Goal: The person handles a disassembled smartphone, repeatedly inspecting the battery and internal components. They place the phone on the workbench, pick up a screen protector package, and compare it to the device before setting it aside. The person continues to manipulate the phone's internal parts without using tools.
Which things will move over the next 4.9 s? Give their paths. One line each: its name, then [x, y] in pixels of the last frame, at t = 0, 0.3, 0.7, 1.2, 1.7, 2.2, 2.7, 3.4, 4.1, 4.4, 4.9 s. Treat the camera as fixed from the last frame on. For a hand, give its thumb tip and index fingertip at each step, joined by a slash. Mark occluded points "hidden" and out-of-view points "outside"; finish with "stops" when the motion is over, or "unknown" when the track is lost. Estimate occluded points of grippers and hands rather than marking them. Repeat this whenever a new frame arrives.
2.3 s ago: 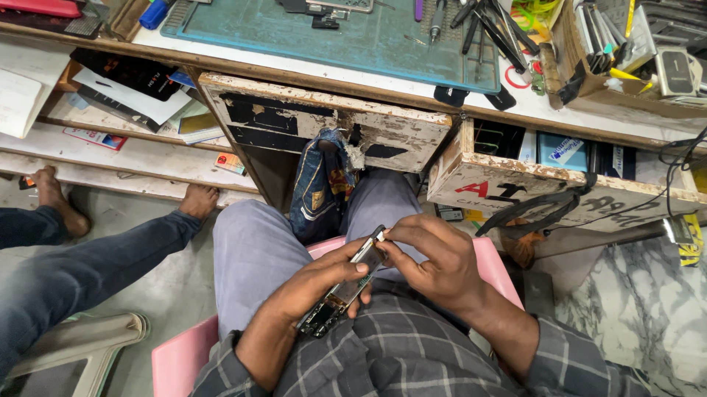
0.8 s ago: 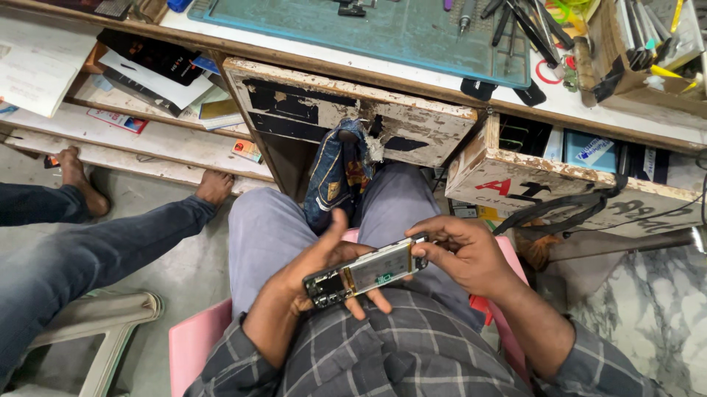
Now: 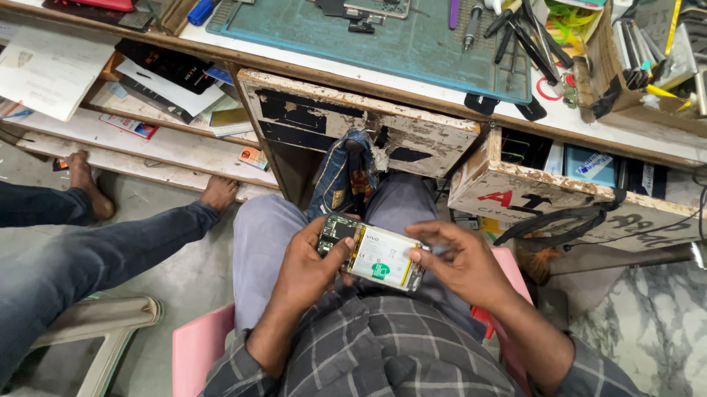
disassembled smartphone with exposed battery: [372, 253] [377, 266] [376, 267] [379, 264] [369, 258] [364, 256] [361, 255] [353, 239] [336, 243] [335, 242] [332, 237]
left hand: [354, 240]/[359, 224] [368, 253]/[368, 246] [371, 255]/[369, 248] [370, 254]/[371, 245] [350, 241]/[352, 235] [343, 238]/[343, 234] [340, 239]/[342, 232] [343, 242]/[344, 220] [347, 240]/[347, 211] [346, 238]/[345, 210] [343, 232]/[343, 204]
right hand: [413, 256]/[409, 233] [383, 259]/[377, 237] [379, 258]/[380, 243] [390, 252]/[386, 233] [418, 276]/[396, 234] [422, 259]/[402, 240] [418, 253]/[398, 239] [409, 243]/[393, 230] [406, 243]/[383, 239] [403, 243]/[382, 238] [419, 218]/[407, 205]

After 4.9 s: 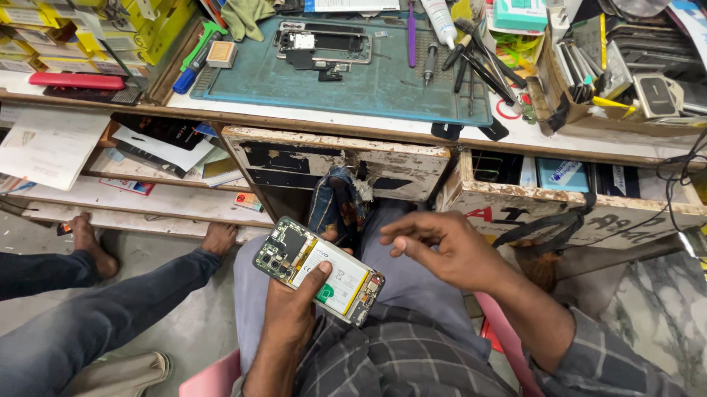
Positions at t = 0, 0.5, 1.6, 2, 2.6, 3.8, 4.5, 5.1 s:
disassembled smartphone with exposed battery: [319, 271] [310, 253] [312, 247] [306, 244] [305, 273] [254, 264] [190, 194] [315, 19]
white and blue screen protector package: [352, 4] [352, 4] outside outside [370, 169] [328, 247] [276, 166] [373, 38]
black glass screen protector: hidden hidden hidden hidden hidden [388, 311] [408, 262] [468, 236]
left hand: [328, 266]/[327, 239] [319, 248]/[318, 222] [316, 237]/[320, 220] [314, 236]/[317, 214] [310, 267]/[322, 241] [263, 265]/[270, 234] [200, 186]/[208, 155] outside
right hand: [398, 244]/[386, 233] [404, 178]/[394, 165] [379, 3]/outside outside [433, 201]/[396, 158] [404, 264]/[346, 291] [435, 277]/[403, 270] [497, 248]/[461, 240]

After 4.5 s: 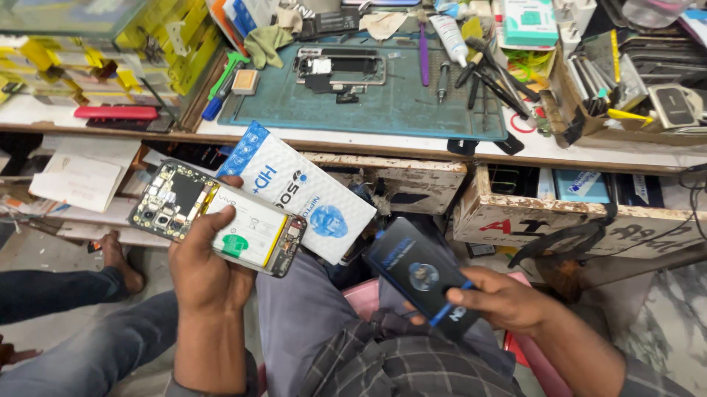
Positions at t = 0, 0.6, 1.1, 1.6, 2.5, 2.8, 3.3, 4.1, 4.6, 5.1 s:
disassembled smartphone with exposed battery: [218, 218] [328, 51] [302, 80] [306, 96] [309, 113] [313, 112] [326, 112] [332, 105] stops
white and blue screen protector package: [296, 192] [383, 67] [379, 65] [379, 65] [379, 65] [379, 65] [379, 65] [379, 65] [385, 66] [385, 66]
black glass screen protector: [423, 278] [482, 252] [430, 81] [372, 52] [370, 54] [373, 54] [363, 50] [355, 66] [395, 18] [398, 19]
left hand: [226, 210]/[233, 181] [331, 32]/[343, 31] [306, 64]/[319, 58] [309, 77]/[309, 75] [313, 116]/[257, 92] [318, 116]/[266, 94] [337, 122]/[278, 103] [335, 97]/[306, 33] [342, 88]/[382, 50] [350, 90]/[393, 63]
right hand: [450, 293]/[419, 286] [511, 263]/[475, 255] [453, 99]/[434, 100] [383, 61]/[376, 52] [379, 65]/[375, 59] [382, 67]/[378, 60] [374, 60]/[367, 49] [371, 75]/[360, 58] [407, 29]/[400, 13] [409, 29]/[405, 12]

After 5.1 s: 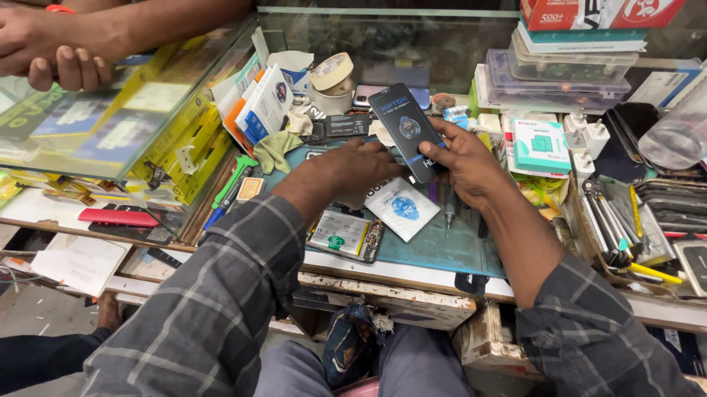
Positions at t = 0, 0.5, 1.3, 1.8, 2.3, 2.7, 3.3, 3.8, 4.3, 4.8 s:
white and blue screen protector package: [392, 202] [362, 183] [368, 193] [351, 177] stops
black glass screen protector: [410, 132] [406, 130] [397, 138] [368, 171] [355, 184] [350, 184] [346, 180] [353, 188] [348, 191] [344, 193]
left hand: [356, 200]/[404, 174] [329, 188]/[370, 157] [352, 211]/[380, 165] [345, 203]/[340, 165] [338, 207]/[368, 163] [336, 205]/[356, 163] [335, 203]/[353, 160] [336, 209]/[359, 170] [336, 214]/[354, 176] [334, 216]/[353, 180]
right hand: [422, 146]/[418, 123] [419, 145]/[414, 121] [411, 154]/[407, 128] [381, 182]/[370, 154] [376, 189]/[368, 166] [380, 191]/[376, 165] [406, 214]/[396, 170] [395, 222]/[392, 167] [394, 227]/[384, 182] [388, 230]/[380, 222]

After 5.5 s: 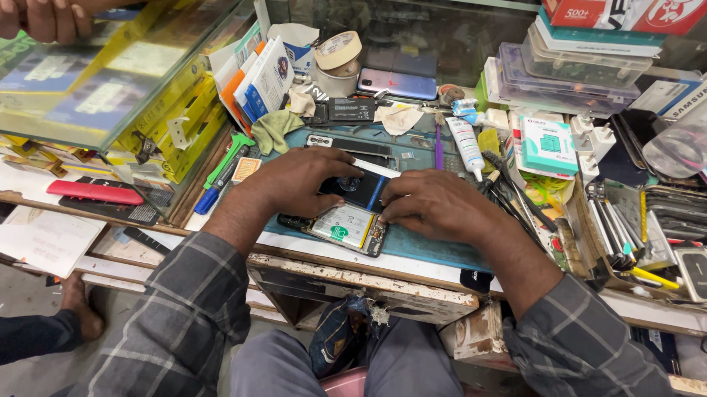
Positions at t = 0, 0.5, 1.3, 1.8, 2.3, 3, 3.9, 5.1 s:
left hand: [338, 207]/[357, 174] [341, 208]/[363, 173] [384, 268]/[370, 220] [390, 275]/[375, 221] [389, 274]/[375, 218] stops
right hand: [397, 224]/[388, 218] [395, 228]/[387, 222] [400, 230]/[390, 215] [396, 228]/[384, 198] stops

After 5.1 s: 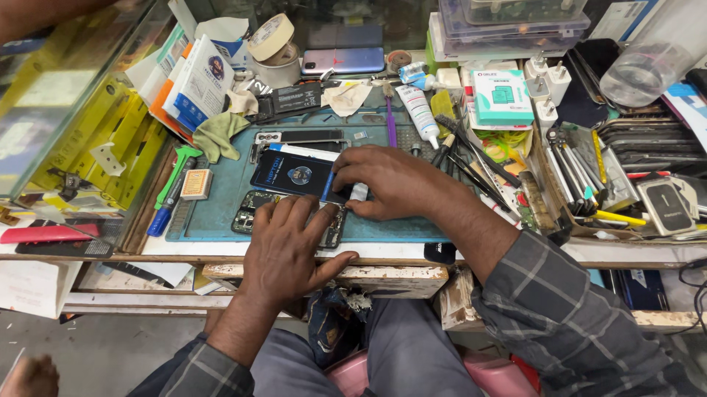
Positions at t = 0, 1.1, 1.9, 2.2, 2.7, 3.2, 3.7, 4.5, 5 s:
left hand: [353, 255]/[329, 206] [366, 261]/[328, 204] stops

